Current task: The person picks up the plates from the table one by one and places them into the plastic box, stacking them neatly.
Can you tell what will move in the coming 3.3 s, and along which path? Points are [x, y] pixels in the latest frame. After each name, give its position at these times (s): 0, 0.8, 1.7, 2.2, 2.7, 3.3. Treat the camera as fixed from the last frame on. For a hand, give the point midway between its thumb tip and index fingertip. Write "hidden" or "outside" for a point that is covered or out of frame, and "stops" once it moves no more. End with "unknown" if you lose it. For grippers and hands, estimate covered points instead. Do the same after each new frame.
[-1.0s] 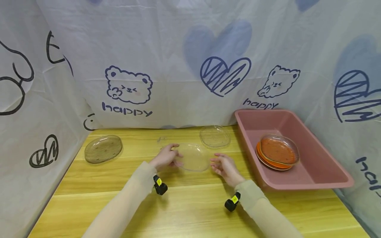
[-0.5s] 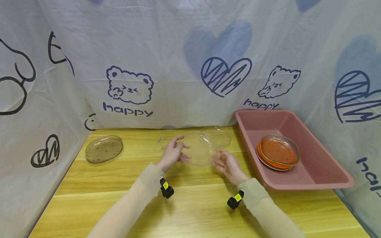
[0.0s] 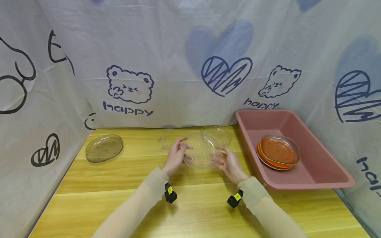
clear plastic plate: [201, 150] [204, 155] [211, 150] [227, 141] [253, 135] [275, 131]
left hand: [186, 139] [188, 143] [187, 139] [196, 138] [216, 140] [244, 149]
right hand: [216, 145] [211, 153] [220, 149] [236, 140] [258, 135] [278, 131]

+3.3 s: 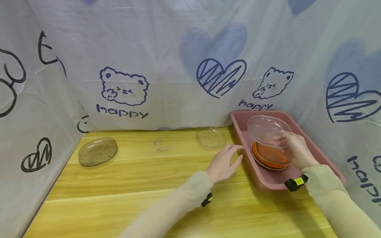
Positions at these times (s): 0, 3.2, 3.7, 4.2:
clear plastic plate: [269, 132] hidden hidden [274, 148]
left hand: [239, 150] [257, 171] stops

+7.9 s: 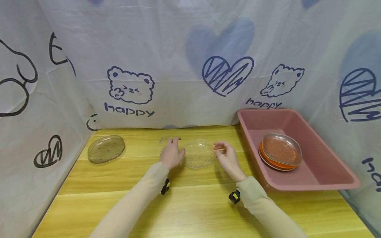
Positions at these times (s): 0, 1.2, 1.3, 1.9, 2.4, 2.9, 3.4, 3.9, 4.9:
clear plastic plate: [198, 154] [198, 154] [198, 154] [194, 155] [193, 153] [196, 148] [197, 146] [199, 148] [202, 151]

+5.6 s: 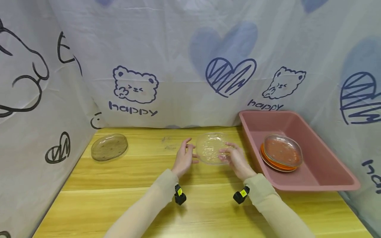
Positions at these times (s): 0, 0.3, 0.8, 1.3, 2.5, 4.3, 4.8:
clear plastic plate: [213, 148] [222, 144] [239, 137] [261, 132] [290, 136] [283, 148] [283, 149]
left hand: [190, 139] [193, 138] [208, 136] [229, 140] [267, 172] stops
right hand: [222, 145] [229, 141] [247, 135] [267, 131] [297, 134] [297, 145] [297, 152]

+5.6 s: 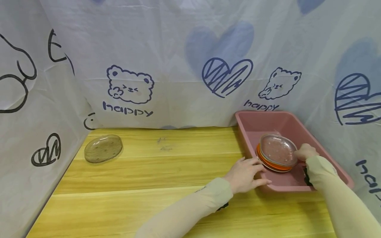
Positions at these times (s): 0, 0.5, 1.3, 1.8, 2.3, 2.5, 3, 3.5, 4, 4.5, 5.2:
left hand: [263, 174] [263, 174] [226, 150] [188, 136] [152, 132] [137, 132] [106, 135] [96, 143] [93, 148] stops
right hand: [291, 155] [292, 155] [264, 127] [228, 127] [202, 137] [193, 141] [176, 146] [168, 149] [164, 152] stops

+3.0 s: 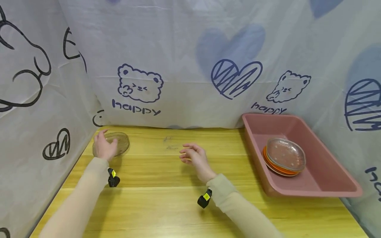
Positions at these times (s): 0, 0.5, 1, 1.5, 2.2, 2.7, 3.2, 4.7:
translucent brown plate: [113, 144] [113, 144] [111, 145] [112, 145] [115, 145] [124, 143] [144, 141] [207, 143]
left hand: [114, 132] [103, 140] [101, 145] [99, 148] [101, 147] [111, 143] [130, 140] [188, 139]
right hand: [183, 146] [174, 149] [171, 151] [171, 152] [171, 153] [175, 153] [185, 152] [224, 142]

